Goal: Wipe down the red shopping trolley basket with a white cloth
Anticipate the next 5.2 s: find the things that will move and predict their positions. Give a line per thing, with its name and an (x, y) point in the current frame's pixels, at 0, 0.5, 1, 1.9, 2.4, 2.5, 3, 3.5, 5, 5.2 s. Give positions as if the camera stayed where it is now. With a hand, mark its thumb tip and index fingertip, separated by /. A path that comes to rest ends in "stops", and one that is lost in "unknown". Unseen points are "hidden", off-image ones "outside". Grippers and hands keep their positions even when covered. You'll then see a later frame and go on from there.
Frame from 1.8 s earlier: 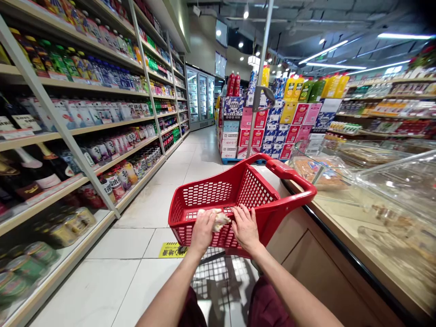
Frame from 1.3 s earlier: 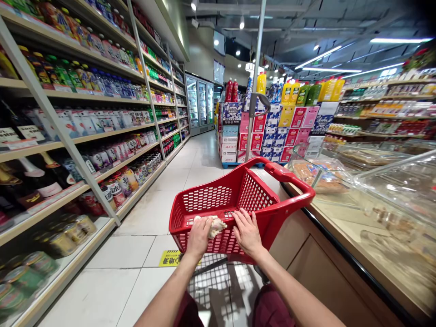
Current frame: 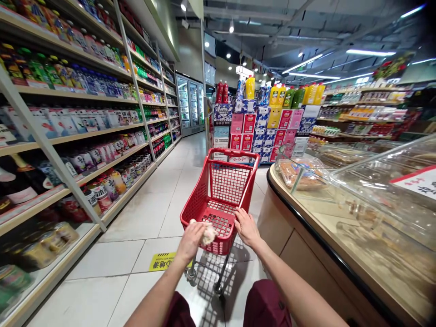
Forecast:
red shopping trolley: (223, 202) (223, 204) (225, 206) (225, 204) (224, 204) (225, 203) (225, 203) (226, 201) (233, 201) (236, 201)
white cloth: (205, 233) (208, 236) (214, 240) (238, 243) (231, 241) (209, 233) (216, 236) (232, 238) (231, 232) (240, 232)
left hand: (206, 235)/(212, 228) (209, 237)/(214, 230) (214, 240)/(219, 233) (229, 242)/(234, 236) (221, 240)/(227, 234) (214, 236)/(218, 230) (214, 237)/(218, 230) (221, 238)/(227, 231) (211, 230)/(213, 229) (215, 231)/(218, 231)
right hand: (235, 221)/(232, 213) (246, 226)/(244, 213) (247, 227)/(249, 214) (247, 231)/(248, 219) (247, 232)/(248, 220) (247, 231)/(248, 220) (247, 231)/(248, 220) (243, 232)/(241, 219) (240, 242)/(232, 236) (239, 241)/(232, 235)

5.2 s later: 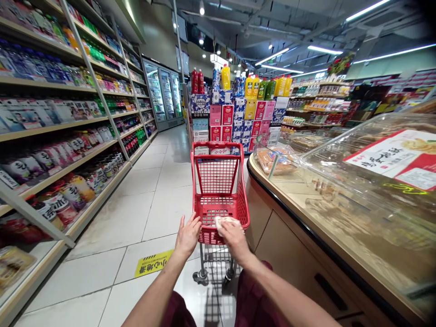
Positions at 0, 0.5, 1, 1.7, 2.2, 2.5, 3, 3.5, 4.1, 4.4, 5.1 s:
red shopping trolley: (219, 194) (219, 194) (221, 196) (221, 195) (219, 194) (218, 195) (217, 195) (215, 195) (201, 200) (193, 202) (189, 205)
white cloth: (225, 223) (236, 220) (243, 225) (235, 225) (216, 224) (232, 223) (214, 222) (229, 223) (238, 223) (241, 221) (226, 206)
left hand: (200, 227)/(204, 226) (201, 227)/(204, 226) (205, 226)/(208, 225) (204, 226)/(208, 224) (201, 225)/(204, 225) (199, 225)/(202, 225) (200, 225)/(203, 226) (216, 233)/(219, 231) (209, 225)/(212, 210) (197, 220)/(195, 207) (194, 219)/(191, 206)
right hand: (224, 231)/(217, 227) (231, 230)/(227, 228) (239, 230)/(232, 223) (225, 228)/(219, 221) (224, 233)/(215, 226) (231, 233)/(224, 224) (222, 237)/(213, 229) (237, 229)/(228, 222) (238, 234)/(232, 225) (240, 228)/(239, 227) (230, 215)/(225, 209)

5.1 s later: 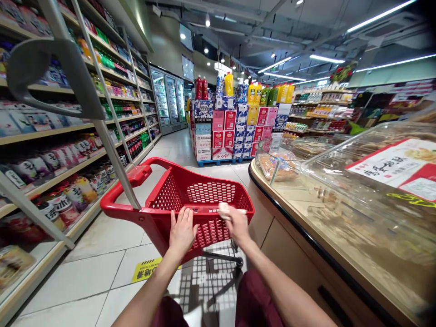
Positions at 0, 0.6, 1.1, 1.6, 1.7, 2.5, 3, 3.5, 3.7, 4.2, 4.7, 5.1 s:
white cloth: (228, 212) (227, 209) (247, 206) (237, 211) (216, 212) (220, 210) (223, 209) (233, 207) (219, 210) (192, 215) (186, 214) (211, 209)
left hand: (196, 223)/(193, 210) (198, 225)/(196, 212) (195, 226)/(194, 212) (197, 227)/(196, 212) (197, 227)/(196, 212) (197, 228)/(196, 212) (196, 229)/(196, 212) (195, 229)/(195, 213) (196, 229)/(195, 213) (172, 231)/(172, 213) (153, 236)/(159, 215) (174, 230)/(176, 211)
right hand: (232, 220)/(227, 215) (234, 216)/(229, 213) (239, 211)/(234, 209) (231, 214)/(228, 210) (222, 217)/(218, 212) (223, 213)/(220, 211) (224, 214)/(220, 212) (229, 214)/(224, 205) (219, 216)/(215, 206) (196, 222)/(190, 212) (189, 221)/(181, 214) (211, 215)/(205, 209)

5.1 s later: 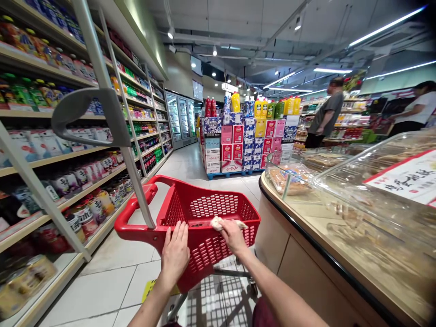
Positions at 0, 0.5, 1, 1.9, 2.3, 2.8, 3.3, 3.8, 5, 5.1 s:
white cloth: (223, 223) (250, 222) (226, 222) (237, 222) (247, 219) (250, 217) (231, 224) (235, 221) (240, 220) (250, 218)
left hand: (187, 244)/(189, 225) (204, 243)/(205, 226) (204, 240)/(203, 221) (202, 245)/(204, 226) (203, 243)/(203, 226) (205, 245)/(205, 227) (206, 245)/(206, 228) stops
right hand: (223, 230)/(217, 223) (244, 228)/(238, 221) (233, 228)/(226, 221) (242, 231)/(235, 221) (245, 226)/(238, 218) (247, 224)/(242, 217) (234, 231)/(228, 222) (240, 228)/(234, 220) (239, 228)/(234, 219) (243, 227)/(238, 218)

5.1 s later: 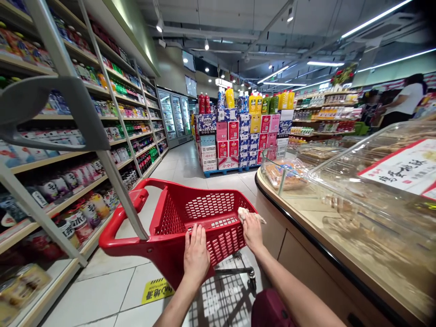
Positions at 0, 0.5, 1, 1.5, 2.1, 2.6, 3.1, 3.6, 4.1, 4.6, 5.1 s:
white cloth: (246, 215) (235, 219) (221, 224) (211, 233) (169, 234) (166, 232) (171, 227) (199, 228) (200, 229) (212, 230) (230, 220)
left hand: (204, 246)/(204, 228) (205, 247)/(205, 228) (207, 240)/(206, 224) (200, 233)/(204, 229) (171, 234)/(174, 230) (168, 234)/(172, 225) (178, 228)/(179, 226) (196, 225)/(196, 231) (194, 228)/(196, 229) (205, 227)/(206, 222) (187, 227)/(188, 223)
right hand: (239, 224)/(234, 216) (234, 228)/(229, 218) (228, 233)/(221, 221) (243, 224)/(241, 213) (241, 231)/(236, 225) (242, 234)/(237, 227) (244, 234)/(239, 228) (247, 231)/(243, 226) (248, 231)/(243, 226) (227, 233)/(224, 222) (234, 221)/(227, 216)

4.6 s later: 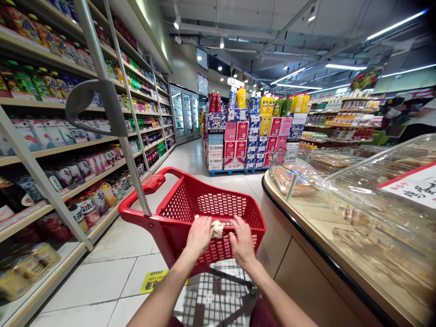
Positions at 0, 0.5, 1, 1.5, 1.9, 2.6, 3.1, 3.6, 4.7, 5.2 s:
red shopping trolley: (200, 220) (197, 217) (198, 219) (198, 219) (199, 223) (194, 251) (199, 252) (202, 257) (202, 254) (203, 249)
white cloth: (215, 228) (234, 220) (253, 220) (257, 221) (258, 223) (234, 243) (261, 259) (242, 273) (234, 265) (259, 249)
left hand: (209, 224)/(209, 219) (192, 222)/(192, 218) (194, 223)/(194, 220) (196, 224)/(195, 220) (195, 228)/(196, 222) (186, 261)/(192, 245) (186, 260)/(193, 245) (171, 285)/(183, 260) (196, 271)/(204, 248) (203, 268)/(205, 245)
right hand: (231, 233)/(228, 221) (238, 222)/(231, 216) (248, 221)/(244, 216) (243, 219)/(239, 217) (242, 222)/(238, 217) (238, 250)/(230, 238) (266, 266)/(260, 261) (243, 276)/(234, 269) (239, 270)/(230, 264) (268, 266)/(258, 259)

